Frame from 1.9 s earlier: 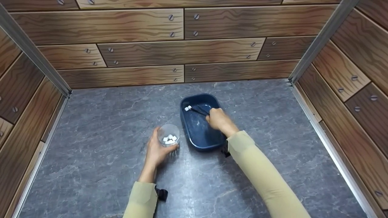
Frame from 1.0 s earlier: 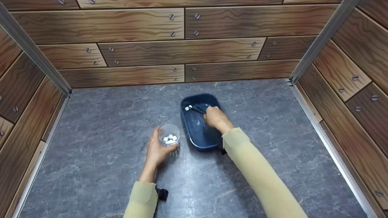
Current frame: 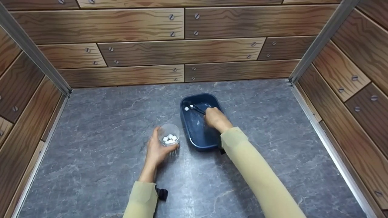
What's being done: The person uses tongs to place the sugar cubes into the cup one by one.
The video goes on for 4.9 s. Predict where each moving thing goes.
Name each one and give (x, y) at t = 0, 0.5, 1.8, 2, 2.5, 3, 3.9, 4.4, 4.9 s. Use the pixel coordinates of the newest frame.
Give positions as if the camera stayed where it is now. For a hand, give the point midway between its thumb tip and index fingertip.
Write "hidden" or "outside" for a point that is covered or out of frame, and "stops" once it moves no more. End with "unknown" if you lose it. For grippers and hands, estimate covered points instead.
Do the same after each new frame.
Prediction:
black tongs: (201, 111) (201, 111) (202, 111) (202, 112) (203, 113) (206, 117) (192, 132) (190, 132) (197, 126)
white sugar cube: (192, 106) (192, 106) (192, 106) (192, 105) (191, 105) (193, 108) (175, 122) hidden hidden
right hand: (212, 120) (212, 119) (213, 119) (213, 121) (213, 123) (216, 126) (204, 142) (204, 143) (209, 136)

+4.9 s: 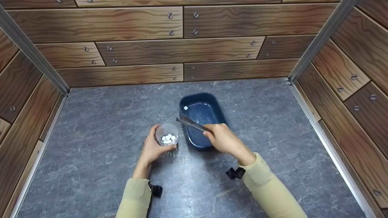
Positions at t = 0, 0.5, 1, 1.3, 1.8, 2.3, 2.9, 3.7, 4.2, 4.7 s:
black tongs: (196, 125) (200, 119) (200, 114) (200, 115) (197, 113) (196, 112) (196, 112) (196, 112) (198, 112) (202, 113)
right hand: (208, 135) (211, 128) (211, 122) (212, 124) (209, 122) (207, 120) (207, 119) (206, 119) (209, 118) (212, 121)

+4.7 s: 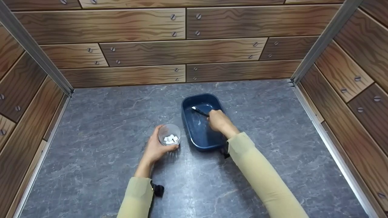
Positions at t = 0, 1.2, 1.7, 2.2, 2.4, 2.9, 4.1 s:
black tongs: (204, 114) (203, 120) (192, 133) (190, 134) (193, 132) (202, 126) (244, 119)
white sugar cube: (193, 108) (190, 110) (175, 124) hidden hidden hidden hidden
right hand: (214, 122) (214, 129) (205, 143) (205, 146) (206, 142) (214, 135) (254, 128)

